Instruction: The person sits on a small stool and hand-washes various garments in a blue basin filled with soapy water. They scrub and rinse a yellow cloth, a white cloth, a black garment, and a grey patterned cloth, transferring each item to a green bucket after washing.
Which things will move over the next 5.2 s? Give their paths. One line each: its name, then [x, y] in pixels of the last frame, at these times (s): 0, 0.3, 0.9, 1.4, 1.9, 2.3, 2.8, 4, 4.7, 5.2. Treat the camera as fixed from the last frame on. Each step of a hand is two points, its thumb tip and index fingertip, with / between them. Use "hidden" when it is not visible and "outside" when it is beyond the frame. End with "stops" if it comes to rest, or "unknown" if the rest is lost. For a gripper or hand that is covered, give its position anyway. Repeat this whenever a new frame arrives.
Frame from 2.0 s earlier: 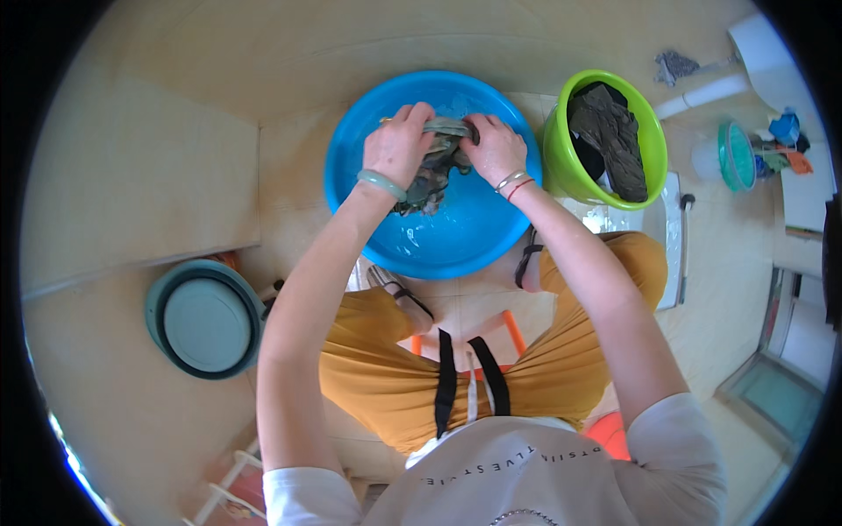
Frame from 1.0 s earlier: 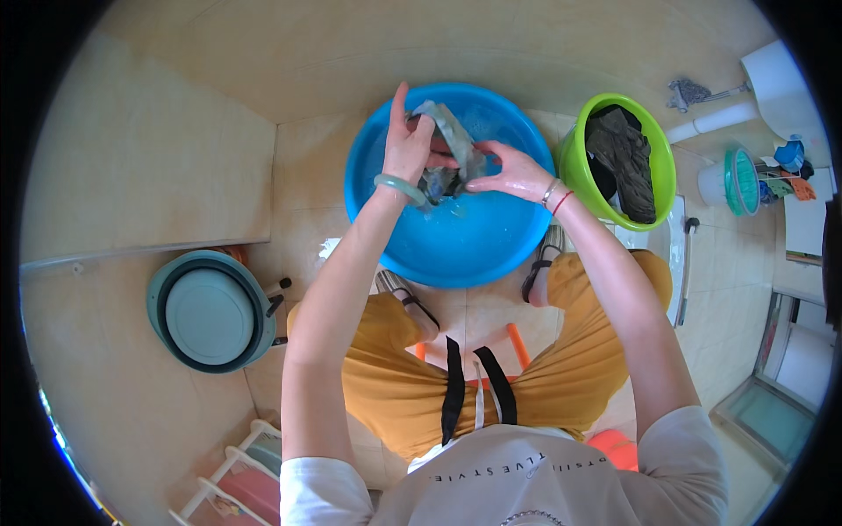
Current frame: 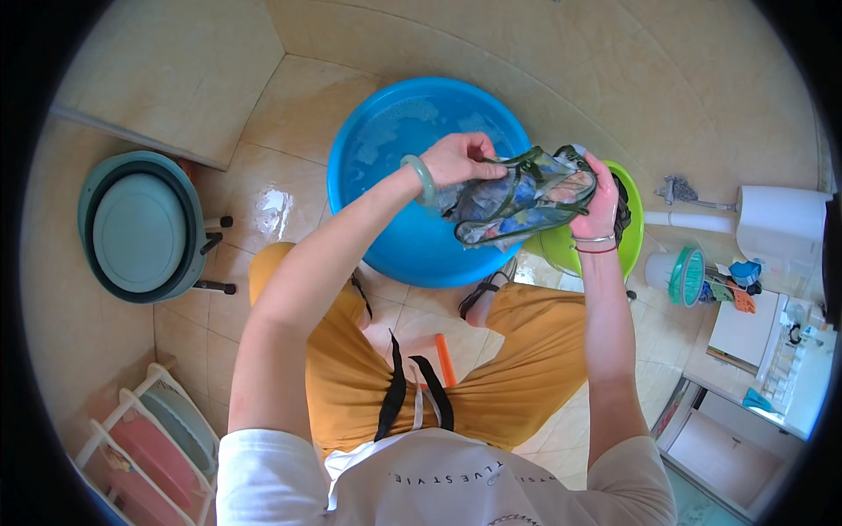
grey patterned cloth: [520, 197] [512, 179] [514, 174] [499, 185] [514, 186] [463, 194] [436, 207] [559, 162] [472, 173] [479, 158]
left hand: [505, 172]/[492, 162] [479, 121]/[476, 103] [502, 145]/[484, 131] [491, 176]/[473, 178] [496, 167]/[462, 157] [434, 174]/[425, 167] [422, 198]/[418, 196] [564, 52]/[554, 34] [479, 152]/[467, 143] [425, 157]/[428, 168]
right hand: [592, 155]/[575, 150] [589, 149]/[573, 148] [579, 142]/[565, 144] [548, 169]/[552, 167] [580, 171]/[573, 181] [480, 199]/[489, 197] [455, 205]/[457, 203] [640, 116]/[641, 102] [501, 160]/[501, 152] [513, 156]/[523, 134]

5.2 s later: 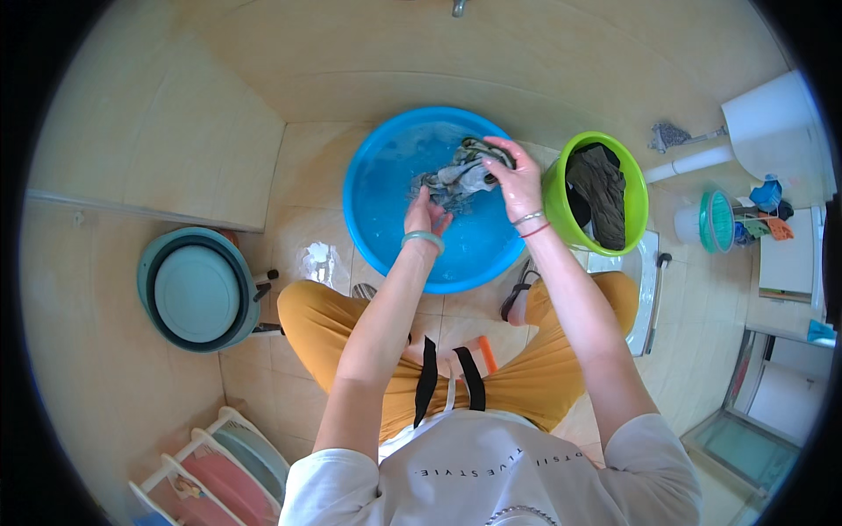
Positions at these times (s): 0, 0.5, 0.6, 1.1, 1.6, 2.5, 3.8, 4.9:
grey patterned cloth: [463, 172] [476, 224] [501, 211] [499, 209] [500, 231] [475, 179] [485, 193] [487, 189]
left hand: [422, 184]/[430, 193] [438, 195]/[455, 198] [451, 201]/[469, 205] [480, 193]/[506, 189] [483, 237]/[500, 234] [472, 167]/[496, 168] [490, 181]/[498, 201] [482, 168]/[497, 199]
right hand: [483, 161]/[485, 141] [527, 217]/[512, 186] [546, 175]/[533, 146] [506, 191]/[499, 184] [493, 163]/[484, 157] [493, 205]/[484, 190] [476, 159]/[480, 156] [521, 146]/[483, 134]

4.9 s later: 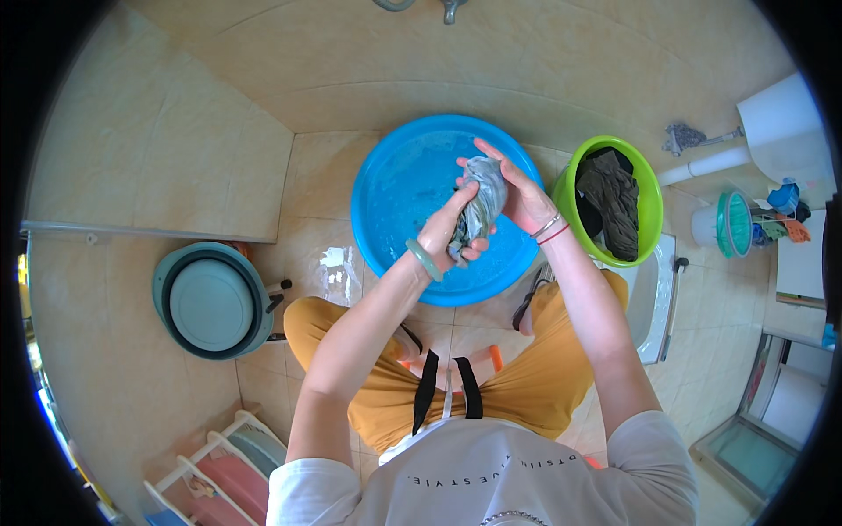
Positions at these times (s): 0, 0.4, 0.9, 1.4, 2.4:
grey patterned cloth: [479, 204] [489, 211] [481, 217] [472, 218] [466, 226]
left hand: [472, 183]/[490, 213] [474, 182]/[514, 208] [501, 221]/[493, 237] [497, 232]/[480, 242] [488, 239]/[473, 226]
right hand: [511, 158]/[474, 144] [506, 157]/[497, 160] [472, 176]/[463, 170] [459, 177]/[455, 178] [461, 193]/[462, 193]

